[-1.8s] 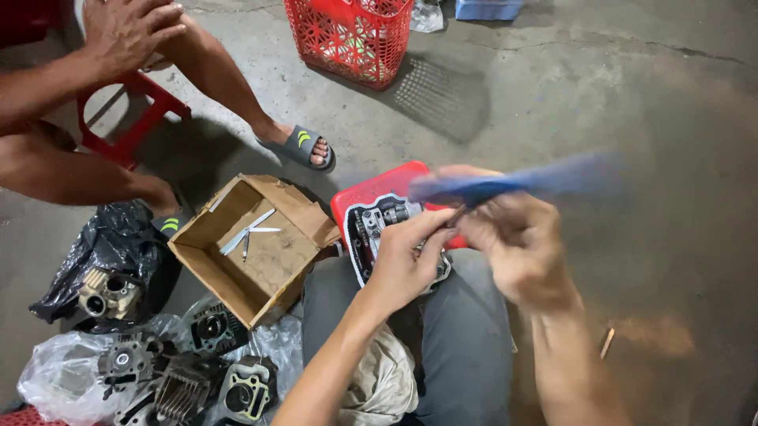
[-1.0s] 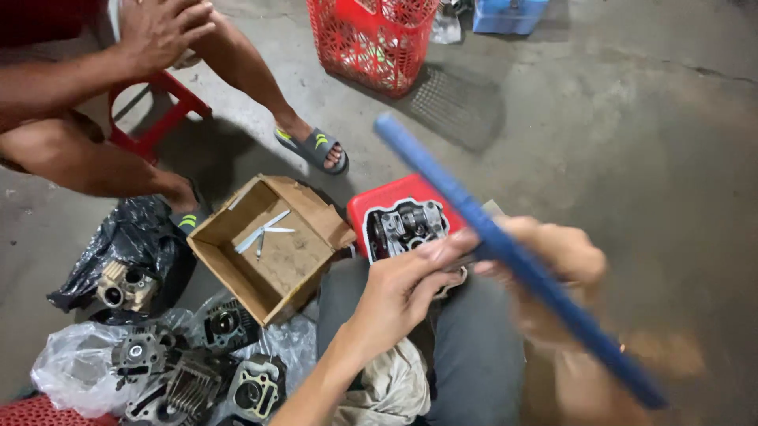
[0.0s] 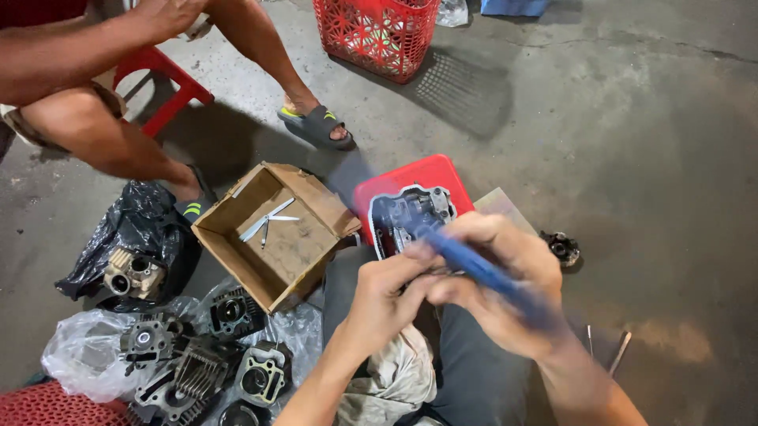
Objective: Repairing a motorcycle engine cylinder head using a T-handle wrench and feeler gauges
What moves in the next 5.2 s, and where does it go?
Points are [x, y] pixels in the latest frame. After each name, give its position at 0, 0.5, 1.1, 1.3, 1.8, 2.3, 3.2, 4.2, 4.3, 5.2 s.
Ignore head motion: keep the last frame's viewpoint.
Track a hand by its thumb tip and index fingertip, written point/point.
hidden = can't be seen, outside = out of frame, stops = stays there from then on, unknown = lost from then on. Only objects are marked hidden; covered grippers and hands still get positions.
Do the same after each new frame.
blue T-handle wrench: [462, 258] [459, 269] [436, 255] [429, 260] [458, 265] [433, 264] [495, 273] [433, 121] [430, 121] [425, 151]
left hand: [432, 280]/[438, 263] [440, 288]/[448, 257] [423, 279]/[429, 285] [432, 290]/[423, 269] [432, 279]/[443, 268] [429, 284]/[440, 265] [419, 287]/[436, 270] [407, 201]/[406, 186] [407, 201]/[407, 186] [374, 195]/[402, 203]
right hand: [427, 299]/[441, 244] [442, 291]/[440, 269] [438, 283]/[417, 249] [424, 288]/[433, 248] [464, 292]/[428, 244] [442, 292]/[414, 251] [431, 343]/[426, 226] [404, 148]/[396, 125] [402, 149]/[393, 127] [389, 143]/[407, 138]

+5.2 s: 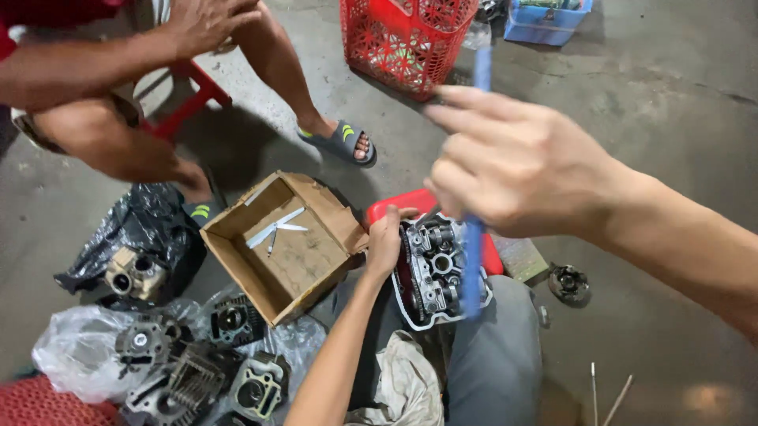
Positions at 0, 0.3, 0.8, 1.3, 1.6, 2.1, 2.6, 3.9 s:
blue T-handle wrench: [476, 183] [472, 184] [487, 182] [447, 180] [439, 170] [548, 166] [591, 208] [494, 181]
left hand: [391, 207]/[416, 217] [388, 202]/[413, 215] [392, 205]/[404, 211] [394, 215]/[401, 222] [424, 226]/[426, 199] [490, 235]/[498, 221] [403, 195]/[412, 189] [441, 233]/[452, 218]
right hand: [439, 170]/[459, 168] [410, 176]/[430, 178] [429, 162]/[419, 155] [408, 142]/[397, 127] [396, 156]/[391, 125] [525, 167]/[543, 113] [543, 182]/[580, 202] [433, 170]/[456, 136]

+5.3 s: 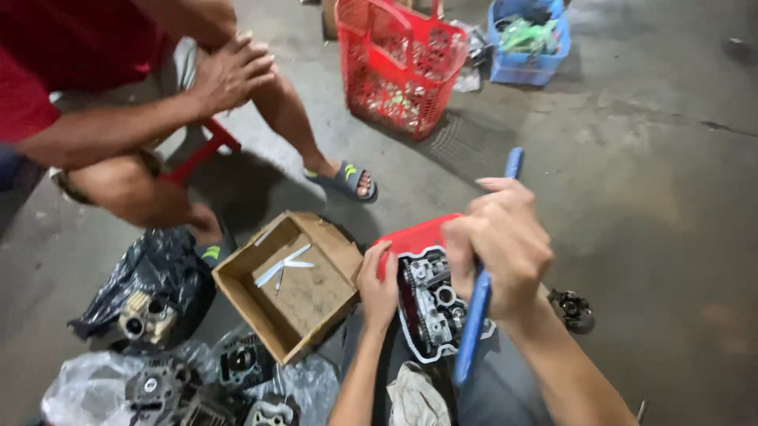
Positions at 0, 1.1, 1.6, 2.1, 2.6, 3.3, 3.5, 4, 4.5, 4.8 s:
blue T-handle wrench: [488, 263] [539, 217] [563, 221] [550, 204] outside hidden hidden hidden hidden hidden
left hand: [392, 258]/[391, 247] [430, 244]/[426, 219] [404, 252]/[416, 258] [406, 253]/[413, 253] [374, 252]/[387, 259] [415, 296]/[405, 258] [415, 295]/[404, 260] [416, 295]/[407, 257] stops
right hand: [447, 219]/[453, 240] [498, 195]/[510, 200] [517, 186]/[544, 208] [522, 161]/[521, 168] outside/[749, 305] outside [534, 327]/[532, 318] [450, 282]/[459, 284] [452, 277]/[450, 258] [453, 276]/[453, 264]

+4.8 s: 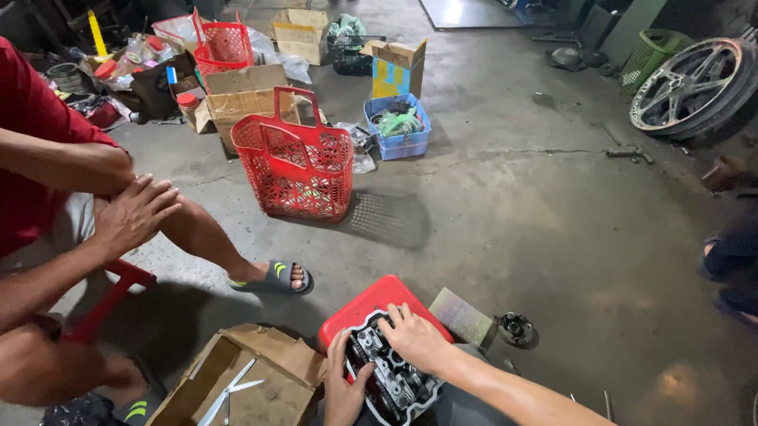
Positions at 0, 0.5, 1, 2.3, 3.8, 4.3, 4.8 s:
blue T-handle wrench: hidden hidden hidden hidden outside outside [614, 369]
left hand: [372, 369]/[351, 334] [372, 366]/[350, 333] [369, 370]/[349, 334] [372, 370]/[353, 333] [348, 397]/[319, 353] [358, 393]/[333, 353] [369, 380]/[350, 348]
right hand: [394, 333]/[391, 321] [398, 334]/[392, 317] [398, 335]/[393, 320] [398, 333]/[392, 318] outside unknown

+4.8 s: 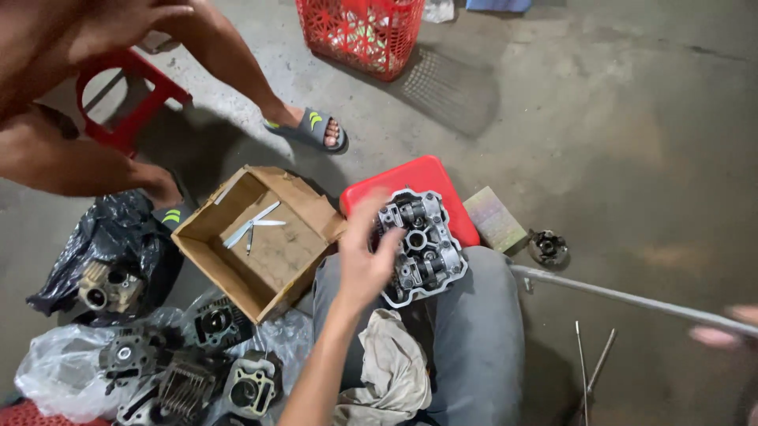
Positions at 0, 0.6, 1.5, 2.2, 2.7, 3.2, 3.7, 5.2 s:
blue T-handle wrench: [675, 310] [552, 218] [565, 227] [551, 227] [541, 217] [516, 276] [480, 274] [443, 209]
left hand: [405, 237]/[395, 201] [470, 253]/[487, 237] [372, 192]/[387, 192] [380, 205]/[385, 205] [433, 270]/[448, 247] [419, 282]/[425, 258] [372, 194]/[385, 195] [425, 245]/[432, 242]
right hand: [698, 324]/[690, 306] [508, 232]/[510, 230] [498, 206]/[535, 221] [510, 184]/[516, 207] [427, 235]/[448, 147] [429, 241]/[439, 223] [416, 254]/[409, 243] [415, 179]/[431, 145]

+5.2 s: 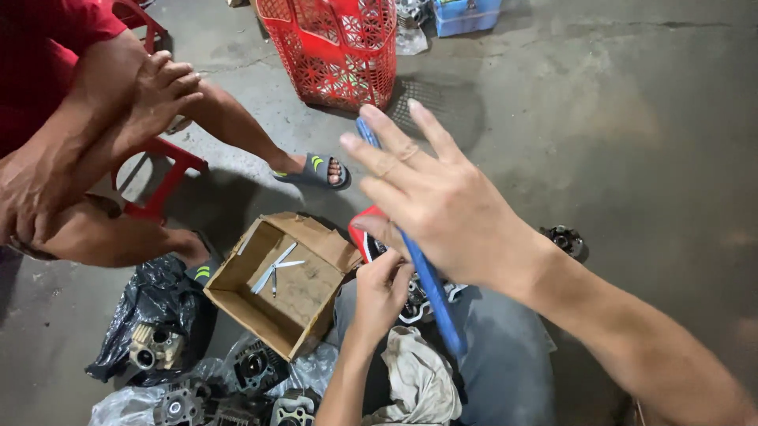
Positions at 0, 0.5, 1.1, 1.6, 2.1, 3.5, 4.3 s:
blue T-handle wrench: [409, 237] [384, 263] [387, 262] [449, 253] [499, 255] [587, 219] outside
left hand: [408, 270]/[414, 265] [356, 225]/[374, 232] [352, 240]/[356, 238] [427, 277]/[433, 263] [451, 277]/[461, 262] [362, 224]/[374, 228] [347, 226]/[355, 227]
right hand: [362, 222]/[372, 190] [331, 233]/[325, 211] [366, 213]/[360, 206] [353, 259]/[344, 193] [436, 220]/[440, 204] [547, 166]/[535, 153] outside/[547, 402]

